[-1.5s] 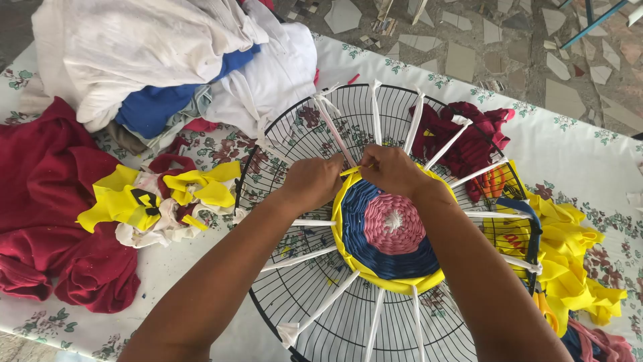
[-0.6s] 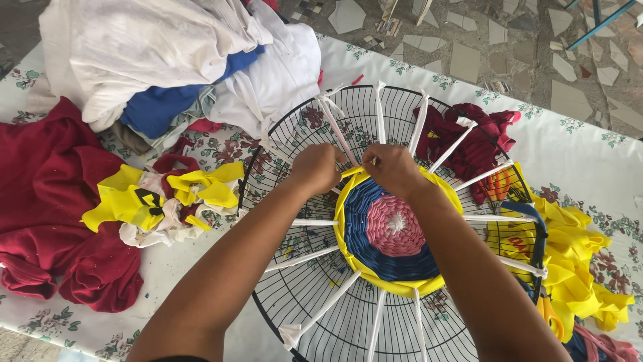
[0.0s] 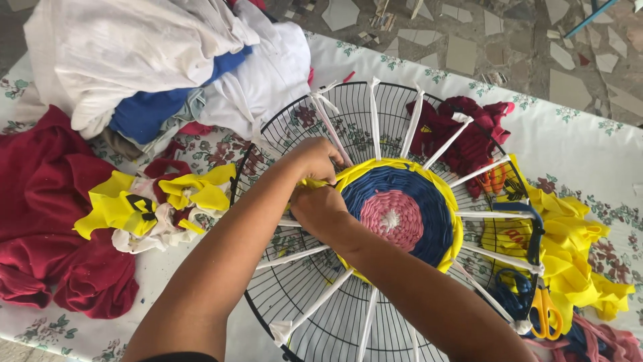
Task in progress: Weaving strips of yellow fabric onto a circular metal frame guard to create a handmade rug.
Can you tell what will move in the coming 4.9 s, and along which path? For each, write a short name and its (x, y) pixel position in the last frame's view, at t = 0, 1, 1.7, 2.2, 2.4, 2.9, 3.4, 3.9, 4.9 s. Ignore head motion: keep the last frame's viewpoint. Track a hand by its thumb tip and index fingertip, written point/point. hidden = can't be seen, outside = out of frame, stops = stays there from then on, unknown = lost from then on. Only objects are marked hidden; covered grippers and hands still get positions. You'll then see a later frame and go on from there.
yellow fabric strip: (320, 183) (357, 156) (323, 185) (326, 180) (318, 207) (337, 212) (343, 201) (324, 211) (338, 238)
left hand: (335, 181)/(340, 168) (333, 165)/(340, 156) (326, 166)/(334, 157) (333, 170)/(336, 157) (338, 173)/(337, 155) (333, 179)/(334, 162) (330, 182)/(338, 168) (335, 183)/(320, 194) (338, 203)/(333, 197)
right hand: (306, 202)/(306, 197) (372, 149)/(387, 135) (321, 192)/(325, 191) (326, 198)/(326, 197) (314, 237)/(308, 234) (346, 231)/(347, 222) (358, 215)/(365, 209) (315, 239)/(310, 229) (352, 271)/(347, 260)

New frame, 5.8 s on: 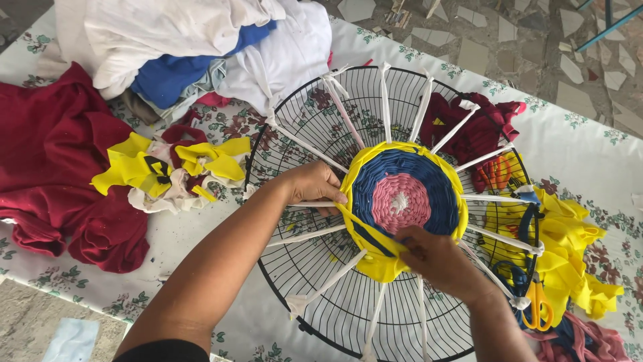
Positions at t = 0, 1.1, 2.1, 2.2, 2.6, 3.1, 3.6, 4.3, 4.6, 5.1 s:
yellow fabric strip: (374, 244) (335, 217) (375, 270) (382, 269) (396, 264) (403, 257) (404, 262) (401, 245) (366, 261) (372, 264)
left hand: (343, 203)/(344, 203) (342, 196)/(340, 194) (337, 211)/(339, 206) (336, 210)/(338, 205) (335, 204)/(328, 174) (349, 231)/(357, 230) (361, 246)/(362, 244) (348, 258)/(356, 256) (350, 257)/(358, 252) (349, 249)/(378, 239)
right hand: (406, 258)/(397, 242) (354, 229)/(345, 227) (382, 281)/(393, 296) (396, 278)/(396, 289) (423, 258)/(407, 235) (433, 256)/(424, 245) (428, 254)/(417, 249) (428, 246)/(426, 234) (381, 289)/(371, 277) (394, 279)/(389, 272)

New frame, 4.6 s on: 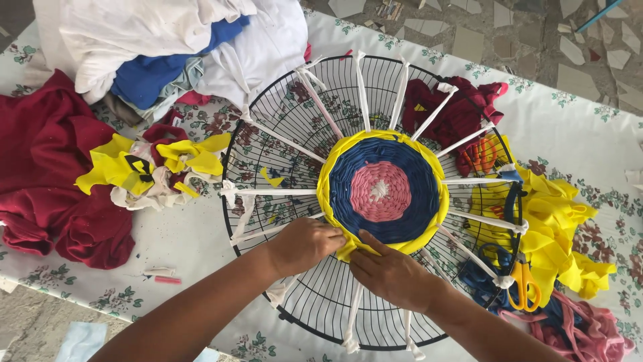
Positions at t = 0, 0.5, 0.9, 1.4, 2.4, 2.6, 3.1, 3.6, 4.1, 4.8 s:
yellow fabric strip: (351, 246) (355, 248) (412, 250) (411, 235) (371, 238) stops
left hand: (334, 243)/(342, 237) (333, 234)/(360, 223) (343, 237)/(363, 234) (360, 241)/(364, 240) (354, 251)/(357, 245) stops
right hand: (366, 273)/(356, 261) (377, 262)/(371, 255) (440, 242)/(427, 241) (429, 215)/(415, 221) (435, 157)/(430, 157) (432, 166)/(432, 160) (442, 158)/(439, 154) (432, 164)/(438, 156) (436, 161)/(443, 164) (439, 163)/(438, 157)

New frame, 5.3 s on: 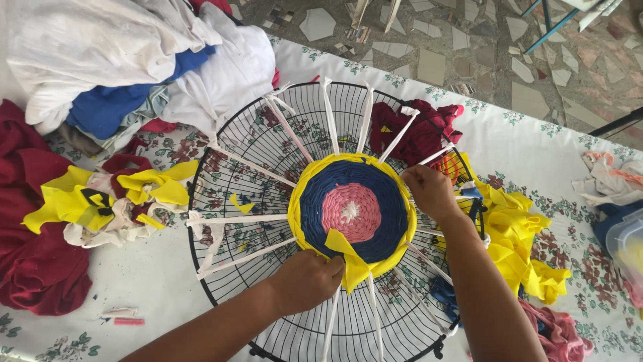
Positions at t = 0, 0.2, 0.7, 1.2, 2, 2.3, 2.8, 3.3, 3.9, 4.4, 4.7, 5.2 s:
yellow fabric strip: (349, 259) (349, 260) (353, 259) (393, 243) (388, 257) (386, 278) (371, 259) (373, 261) (382, 271) (397, 275) (392, 277) (388, 274)
left hand: (329, 271)/(332, 269) (329, 271)/(333, 268) (333, 266)/(340, 265) (335, 265)/(347, 264) (361, 273)/(353, 280) (364, 272)/(362, 272) (364, 274)/(356, 276) (357, 275)/(367, 266) (327, 268)/(341, 265) (340, 259)/(345, 264) (341, 238)/(344, 241) (373, 272)/(373, 269)
right hand: (407, 178)/(406, 176) (402, 185)/(402, 186) (362, 280)/(360, 250) (422, 236)/(414, 231) (402, 271)/(402, 247) (403, 274)/(388, 275) (385, 286)/(377, 266) (378, 264)/(374, 261) (392, 282)/(395, 291) (410, 265)/(396, 270) (398, 271)/(400, 278) (390, 273)/(400, 273)

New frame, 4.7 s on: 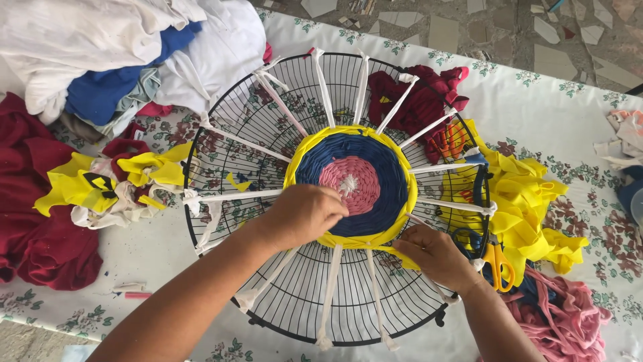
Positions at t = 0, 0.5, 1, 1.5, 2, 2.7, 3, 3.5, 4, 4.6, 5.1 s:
round wire fan guard with woven rug: (348, 184) (348, 184) (348, 184) (349, 185) (348, 181) (343, 189) (342, 196) (338, 197) (340, 192) stops
yellow fabric strip: (396, 252) (391, 249) (401, 250) (393, 252) (393, 253) (404, 232) (389, 246) (396, 233) (396, 234) (391, 240) (392, 245)
left hand: (339, 214)/(342, 217) (375, 248)/(375, 245) (392, 245)/(379, 237) (392, 242)/(383, 245) (390, 236)/(386, 236) (381, 240)/(383, 244) (364, 255)/(361, 260) (383, 232)/(390, 213) (388, 242)/(388, 236) (387, 239)/(388, 233) (385, 238)/(394, 231)
right hand: (402, 246)/(405, 253) (395, 249)/(405, 248) (393, 244)/(407, 249) (417, 236)/(404, 229) (400, 244)/(395, 233) (409, 225)/(407, 233) (405, 241)/(390, 239) (403, 224)/(397, 216) (407, 231)/(400, 225) (486, 250)/(495, 237) (483, 266)/(500, 232)

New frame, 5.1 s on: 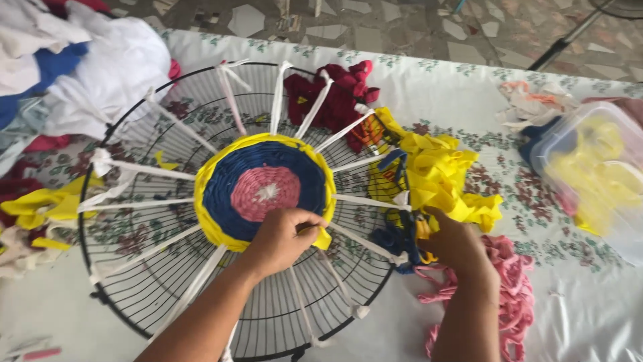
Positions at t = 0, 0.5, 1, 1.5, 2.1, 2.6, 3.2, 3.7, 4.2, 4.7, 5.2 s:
yellow fabric strip: (321, 238) (323, 240) (323, 231) (321, 237) (321, 236) (330, 236) (315, 224) stops
yellow-handled scissors: (424, 236) (456, 241) (336, 222) (348, 209) (352, 214) (354, 215) (341, 245) (344, 251) (344, 250) (346, 243) (350, 246)
left hand: (313, 233)/(323, 225) (316, 235)/(324, 214) (314, 237)/(322, 207) (323, 261)/(335, 256) (330, 244)/(324, 221) (319, 228)/(324, 229) (317, 221)/(315, 217) stops
right hand: (418, 245)/(428, 211) (465, 256)/(460, 237) (321, 246)/(333, 215) (333, 232)/(334, 210) (337, 233)/(339, 215) (337, 233)/(340, 215) (322, 279)/(333, 242) (331, 279)/(334, 252) (343, 277)/(341, 243) (345, 265)/(351, 249) (342, 274)/(353, 260)

